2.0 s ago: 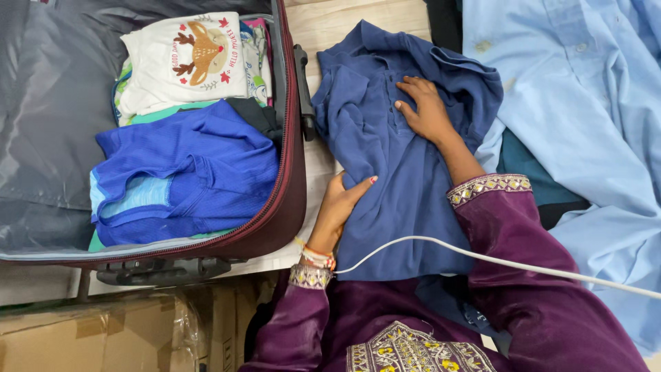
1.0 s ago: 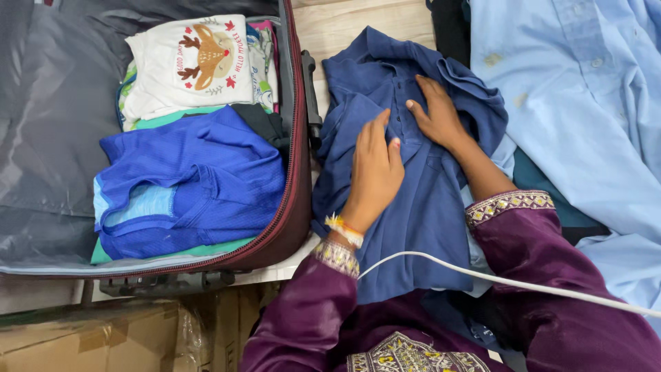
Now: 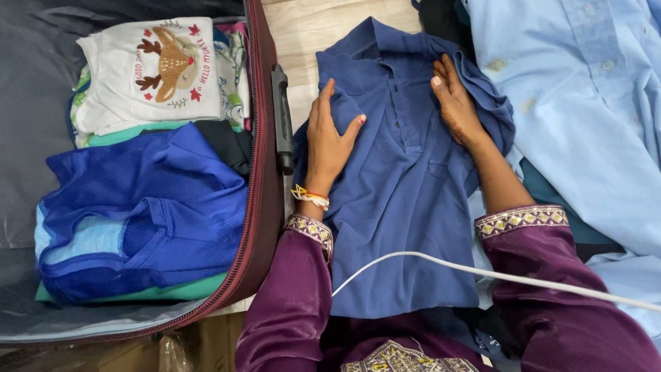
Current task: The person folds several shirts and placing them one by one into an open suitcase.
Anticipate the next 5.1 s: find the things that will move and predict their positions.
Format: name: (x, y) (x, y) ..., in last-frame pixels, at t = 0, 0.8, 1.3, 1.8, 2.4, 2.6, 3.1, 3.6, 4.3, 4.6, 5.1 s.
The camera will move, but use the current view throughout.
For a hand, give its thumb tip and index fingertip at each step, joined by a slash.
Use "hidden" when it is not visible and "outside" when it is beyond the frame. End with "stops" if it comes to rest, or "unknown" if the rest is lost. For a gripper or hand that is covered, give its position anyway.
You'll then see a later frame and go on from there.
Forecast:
navy blue polo shirt: (401, 170) (399, 174) (395, 171) (396, 163) (391, 174) (392, 176) (400, 162) (415, 175) outside (606, 80) (626, 80)
left hand: (367, 114)/(330, 73) (311, 200)/(291, 172) (362, 132)/(343, 100) (358, 145)/(339, 120) (362, 174)/(328, 146) (384, 207)/(345, 161) (399, 109)/(357, 69) (374, 105)/(384, 75) unknown
right hand: (434, 80)/(444, 57) (427, 92)/(434, 67) (410, 109)/(412, 92) (430, 102)/(438, 86) (430, 120)/(448, 96) (400, 135)/(417, 103) (378, 214)/(418, 158) (413, 224)/(403, 183) outside (613, 147)/(638, 83) (615, 199)/(653, 163)

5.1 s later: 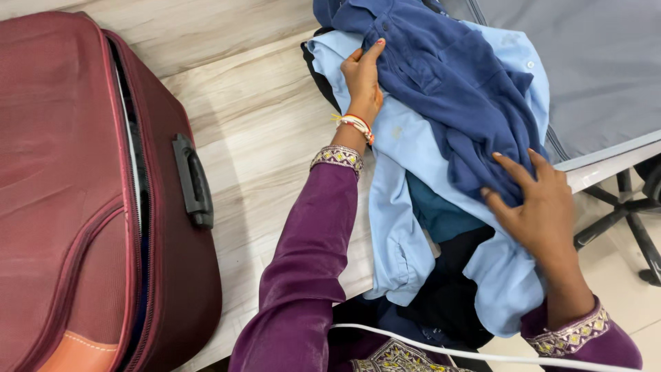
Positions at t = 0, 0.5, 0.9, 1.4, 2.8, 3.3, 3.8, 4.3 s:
navy blue polo shirt: (460, 98) (481, 165) (474, 164) (467, 161) outside stops
maroon suitcase: (88, 196) (88, 196) (88, 196) (88, 196) (93, 238) (74, 259) (35, 277) (35, 277)
royal blue sleeveless jersey: hidden hidden hidden hidden outside outside (107, 286) (115, 282)
left hand: (381, 41)/(367, 45) (409, 37)/(382, 15) (409, 65)/(381, 42) (306, 243)/(296, 211) outside outside (70, 264)/(37, 246) (78, 297)/(47, 271)
right hand: (486, 194)/(503, 159) (560, 220)/(549, 198) (439, 159)/(431, 128) (437, 171)/(431, 138) (151, 347)/(140, 299) (130, 342)/(106, 311) (64, 255)/(74, 218) (103, 260)/(101, 210)

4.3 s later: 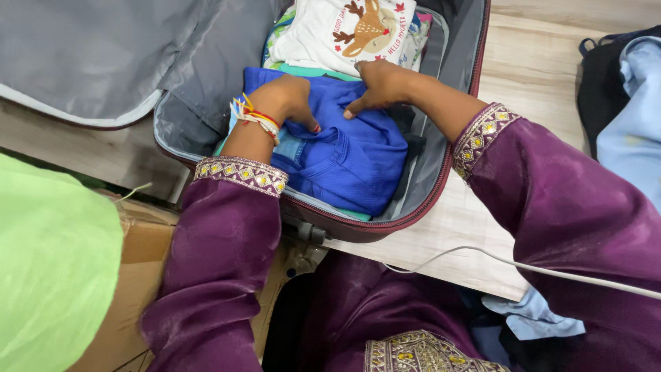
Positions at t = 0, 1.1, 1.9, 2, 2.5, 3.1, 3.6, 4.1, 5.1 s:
royal blue sleeveless jersey: (336, 139) (347, 130) (356, 74) (353, 67) (647, 201) (532, 138) (518, 134) (525, 149) (529, 146)
light blue button-up shirt: (635, 124) (635, 124) (635, 124) (635, 124) (651, 155) (660, 172) (653, 171) (655, 172) outside
left hand: (314, 133)/(300, 98) (317, 72)/(338, 44) (352, 50)/(349, 33) (344, 40)/(338, 12) (542, 237)/(563, 147) (515, 147)/(510, 104) (512, 161)/(509, 129) (527, 179)/(518, 131) (534, 149)/(534, 131)
right hand: (349, 118)/(363, 78) (333, 101)/(331, 34) (383, 1)/outside (387, 2)/outside outside (616, 142)/(642, 122) (619, 162)/(651, 135) (624, 163)/(652, 141) (569, 151)/(568, 132)

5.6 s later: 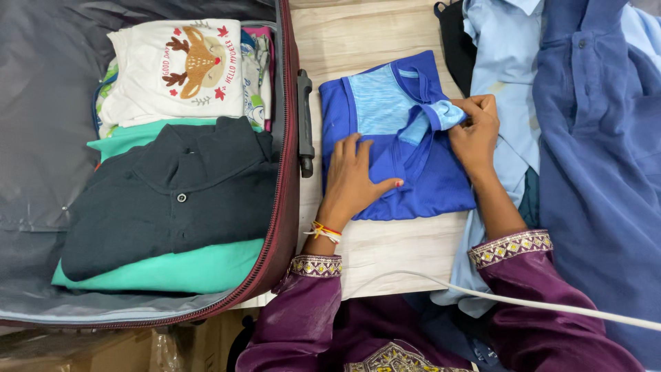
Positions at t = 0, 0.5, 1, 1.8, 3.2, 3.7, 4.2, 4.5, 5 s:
royal blue sleeveless jersey: (396, 139) (397, 147) (391, 155) (449, 164) (387, 177) (391, 163) stops
light blue button-up shirt: (506, 119) (506, 119) (506, 119) (506, 119) (520, 117) (516, 94) (524, 93) stops
left hand: (401, 181)/(371, 147) (394, 159)/(355, 142) (425, 189)/(418, 178) (413, 244)/(398, 208) (417, 173)/(408, 135) (431, 142)/(415, 106) (437, 129)/(417, 103) (458, 142)/(443, 135) (417, 114)/(414, 118)
right hand: (449, 116)/(449, 100) (443, 118)/(445, 108) (411, 145)/(421, 115) (533, 105)/(550, 80) (463, 91)/(478, 68) (466, 79)/(482, 58) (467, 85)/(479, 63) (461, 88)/(466, 80) (440, 110)/(440, 110)

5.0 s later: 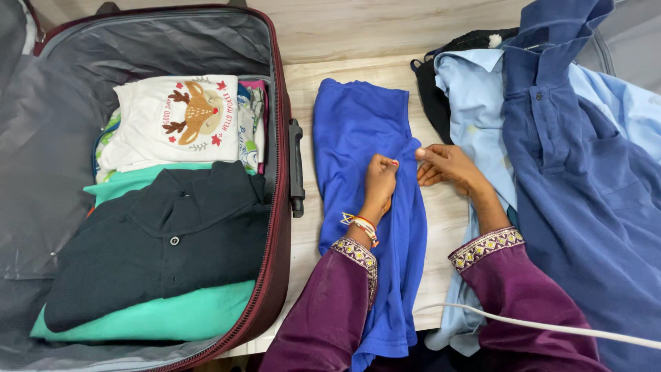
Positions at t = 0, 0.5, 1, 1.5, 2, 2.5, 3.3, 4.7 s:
royal blue sleeveless jersey: (374, 202) (379, 200) (392, 205) (391, 210) (394, 216) (387, 215) (386, 212) (386, 219)
left hand: (397, 160)/(394, 163) (381, 155)/(374, 144) (328, 160)/(322, 138) (364, 178)/(342, 149) (382, 222)/(371, 188) (358, 158)/(330, 125) (360, 244)/(375, 220) (382, 198)/(350, 170)
right hand: (416, 157)/(417, 157) (402, 177)/(407, 143) (448, 164)/(445, 158) (413, 174)/(427, 146) (403, 176)/(417, 167) (402, 174)/(413, 140) (415, 252)/(396, 248) (411, 161)/(430, 140)

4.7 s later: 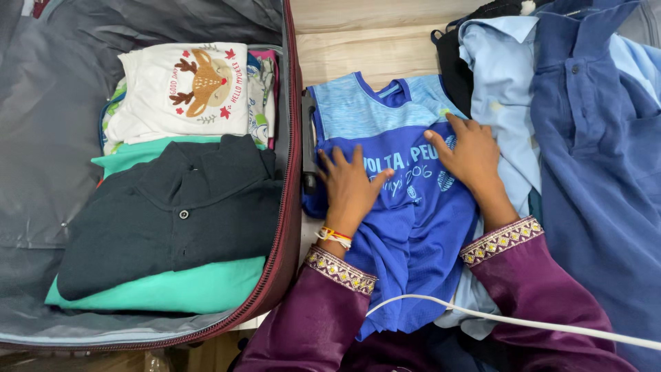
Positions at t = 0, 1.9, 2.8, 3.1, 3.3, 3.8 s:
royal blue sleeveless jersey: (398, 196) (616, 156) (560, 170) (445, 124) (445, 124) hidden
dark charcoal polo shirt: (176, 217) (176, 217) (176, 217) (176, 217) (176, 217) (187, 207)
left hand: (394, 175)/(362, 145) (625, 267)/(632, 209) (372, 280)/(386, 247) (129, 134)/(127, 134) (97, 174)/(89, 163) (119, 228)/(100, 195)

